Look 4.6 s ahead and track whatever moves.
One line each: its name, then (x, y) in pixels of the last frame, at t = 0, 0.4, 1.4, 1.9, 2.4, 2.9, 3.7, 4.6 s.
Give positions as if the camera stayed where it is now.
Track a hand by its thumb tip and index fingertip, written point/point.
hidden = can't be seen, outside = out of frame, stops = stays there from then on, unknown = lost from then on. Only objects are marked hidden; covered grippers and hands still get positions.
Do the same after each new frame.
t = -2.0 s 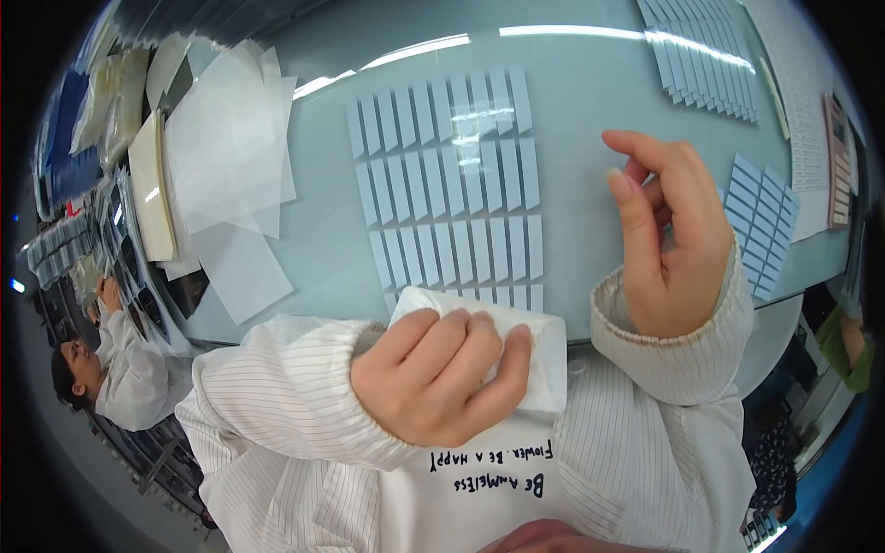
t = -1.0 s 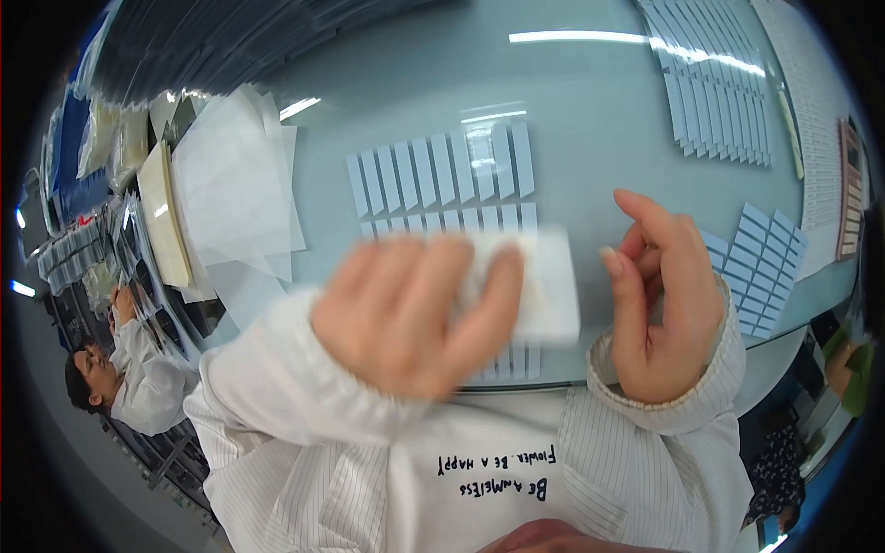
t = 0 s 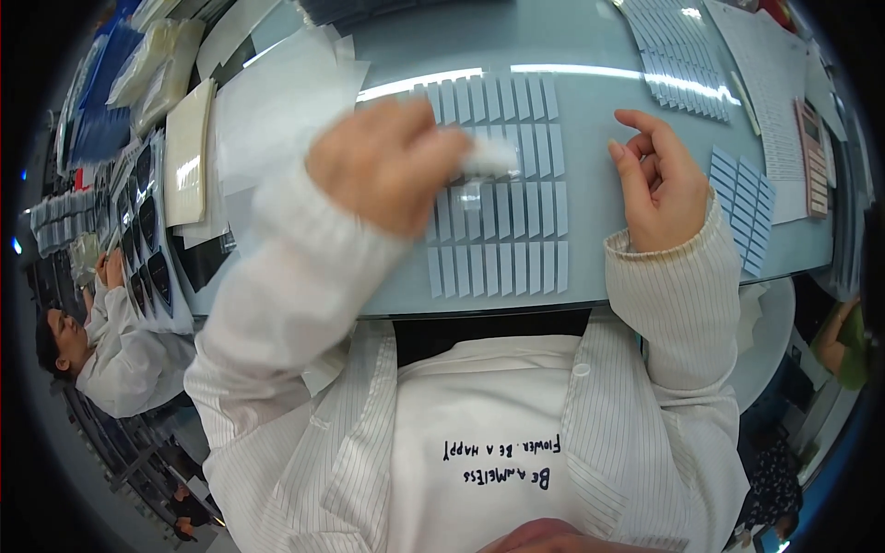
white cloth-wrapped block: (463, 155) (446, 359) (321, 223) stops
sheet of light blue strips: (494, 182) (494, 182) (508, 180) (512, 179) (515, 177) (509, 175) (503, 175) (503, 171)
clear plastic film: hidden hidden (513, 179) (507, 177) (475, 209) (457, 253) (416, 359) (437, 224)
left hand: (440, 159)/(447, 152) (426, 359)/(451, 342) (477, 328)/(499, 287) (480, 323)/(501, 284) (476, 322)/(491, 287) (477, 309)/(496, 279) (450, 335)/(468, 281) (442, 310)/(462, 264)
right hand: (615, 153)/(618, 118) (578, 134)/(570, 75) (571, 71)/(562, 51) (563, 90)/(560, 80) (486, 295)/(471, 268) (461, 345)/(460, 326) (376, 473)/(382, 461) (455, 294)/(438, 271)

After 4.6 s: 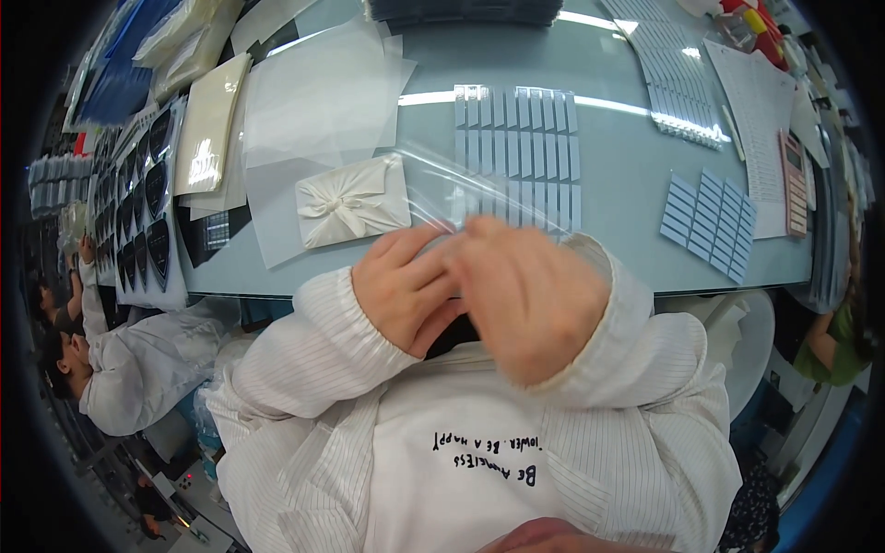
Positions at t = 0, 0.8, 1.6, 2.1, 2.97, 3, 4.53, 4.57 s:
sheet of light blue strips: (519, 177) (515, 184) (675, 68) (651, 72) (672, 86) (677, 88) (678, 76) (678, 76)
clear plastic film: (470, 207) (515, 185) hidden hidden hidden hidden hidden hidden
sheet of light blue strips: hidden outside outside (640, 6) (675, 31) (682, 39) (549, 188) (550, 194)
left hand: (452, 303)/(477, 258) (468, 282)/(481, 186) (579, 199)/(612, 146) (635, 2)/outside (678, 46)/(667, 25) (684, 52)/(676, 31) (569, 331)/(572, 285) (568, 357)/(567, 299)
right hand: (479, 276)/(469, 249) (612, 278)/(601, 221) (724, 97)/(717, 89) (676, 99)/(694, 74) (681, 134)/(697, 107) (682, 134)/(697, 108) (591, 227)/(562, 184) (595, 233)/(566, 188)

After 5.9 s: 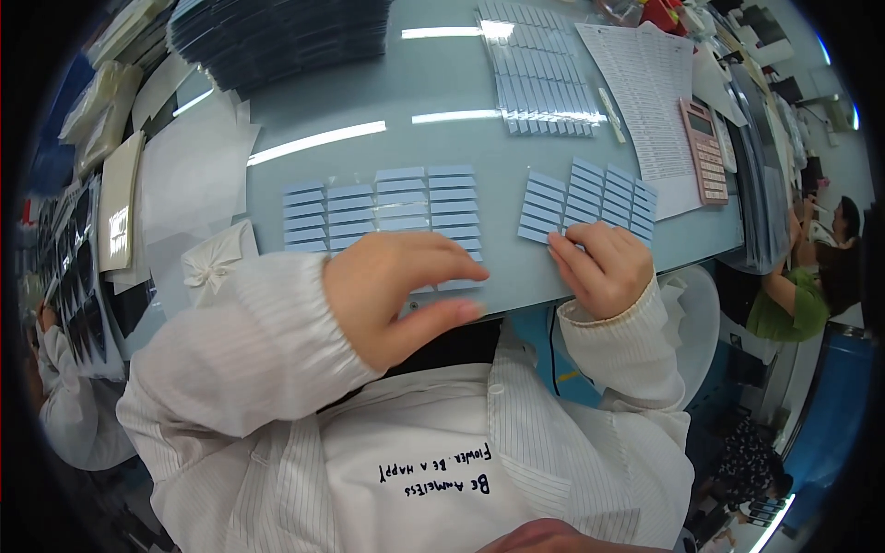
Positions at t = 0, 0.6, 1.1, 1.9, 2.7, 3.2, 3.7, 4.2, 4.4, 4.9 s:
small partial sheet of blue strips: (588, 206) (596, 207) (597, 205) (593, 227) (591, 229) (604, 199) stops
single light blue strip: hidden hidden hidden (567, 195) (614, 183) (550, 204) (465, 234) (371, 270) (354, 262) (333, 249)
left hand: (458, 315)/(482, 268) (531, 186)/(510, 192) (540, 198)/(508, 220) (547, 220)/(551, 215) (558, 215)/(571, 206) (587, 239)/(628, 149) (445, 408)/(467, 398) (334, 293)/(343, 227) (321, 285)/(329, 217) (310, 266)/(310, 208)
right hand: (562, 255)/(560, 236) (543, 247)/(547, 218) (555, 242)/(556, 230) (564, 206)/(568, 176) (599, 210)/(611, 182) (550, 241)/(540, 204) (478, 243)/(452, 212) (404, 268)/(376, 242) (391, 262)/(357, 227) (373, 266)/(349, 237)

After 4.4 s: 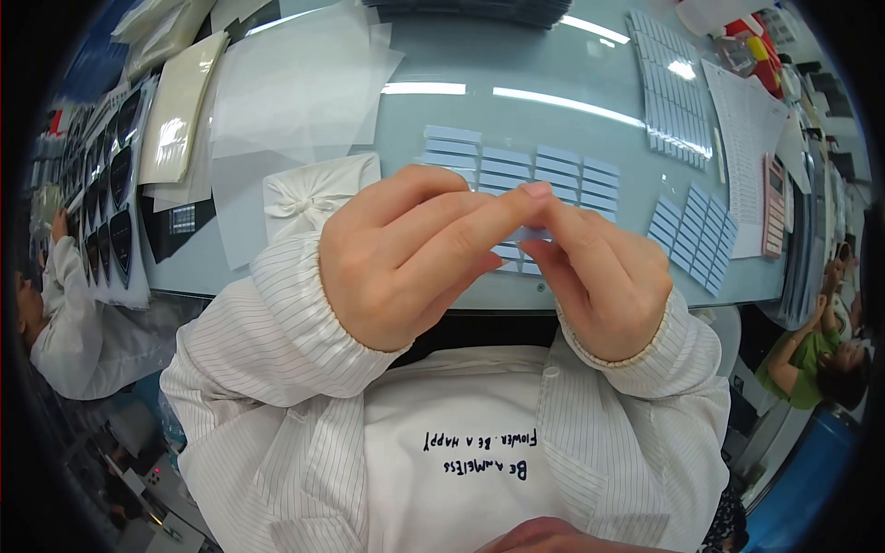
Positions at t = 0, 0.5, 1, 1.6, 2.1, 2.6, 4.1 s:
single light blue strip: (523, 235) (491, 215) (524, 178) (519, 169) stops
left hand: (465, 250)/(533, 184) (450, 225)/(493, 165) (463, 203)/(492, 141) (464, 228)/(481, 174) stops
right hand: (544, 242)/(539, 201) (519, 241)/(515, 207) (552, 197)/(549, 168) (548, 181)/(547, 160) stops

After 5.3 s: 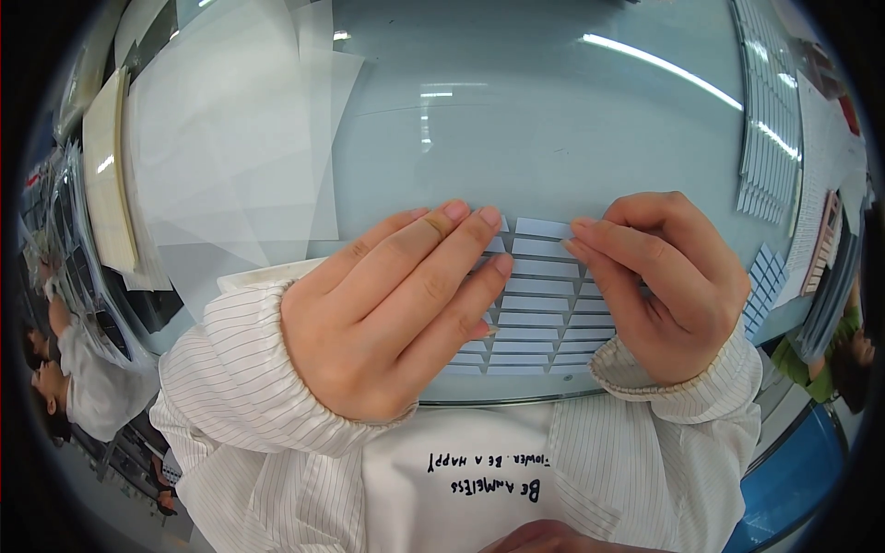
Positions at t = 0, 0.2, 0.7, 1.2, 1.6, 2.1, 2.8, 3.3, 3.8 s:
sheet of light blue strips: (512, 293) (512, 293) (512, 293) (512, 293) (512, 293) (512, 293) (512, 293) (495, 299) (517, 261)
single light blue strip: (545, 228) (543, 229) (542, 228) (534, 227) (533, 227) (532, 225) (532, 225) (535, 204) (528, 175)
left hand: (461, 308)/(482, 250) (462, 306)/(482, 244) (451, 314)/(491, 233) (471, 317)/(490, 228) (472, 311)/(488, 229) (460, 314)/(486, 229) (438, 313)/(485, 228) (446, 295)/(495, 197) (462, 256)/(457, 120)
right hand: (588, 245)/(589, 227) (586, 245)/(587, 227) (586, 245)/(587, 227) (576, 248)/(576, 221) (576, 251)/(574, 220) (638, 266)/(577, 220) (631, 269)/(579, 225) (639, 228)/(592, 196) (579, 232)/(598, 157)

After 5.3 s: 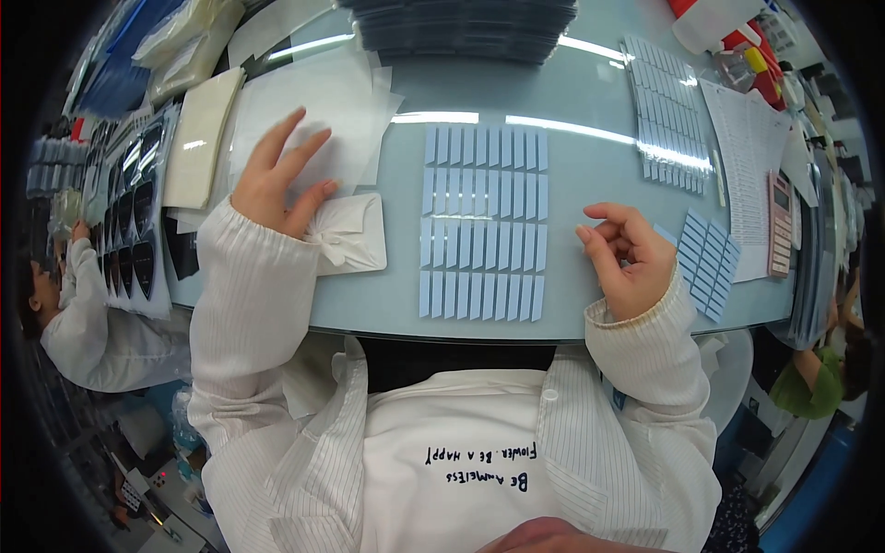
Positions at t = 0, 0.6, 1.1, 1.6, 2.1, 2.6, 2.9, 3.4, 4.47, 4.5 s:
translucent white backing sheet: hidden hidden (205, 140) (190, 137) (476, 245) (406, 352) (424, 373) (431, 307) (416, 179) (405, 174)
clear plastic film: hidden hidden (205, 140) (190, 137) (476, 245) (406, 352) (424, 373) (445, 183) (614, 106) (613, 105)
left hand: (322, 184)/(322, 133) (318, 171)/(313, 135) (206, 202)/(197, 183) (159, 184)/(151, 185) (430, 361)/(470, 365) (406, 269)/(409, 216) (438, 313)/(455, 283) (395, 327)/(406, 267) (342, 174)/(336, 173) (327, 153)/(321, 159)
right hand: (587, 236)/(592, 213) (589, 235)/(592, 219) (580, 233)/(583, 217) (580, 236)/(584, 219) (524, 285)/(492, 251) (467, 350)/(446, 331) (468, 349)/(445, 324) (521, 268)/(566, 192) (644, 192)/(647, 190) (660, 185)/(664, 184)

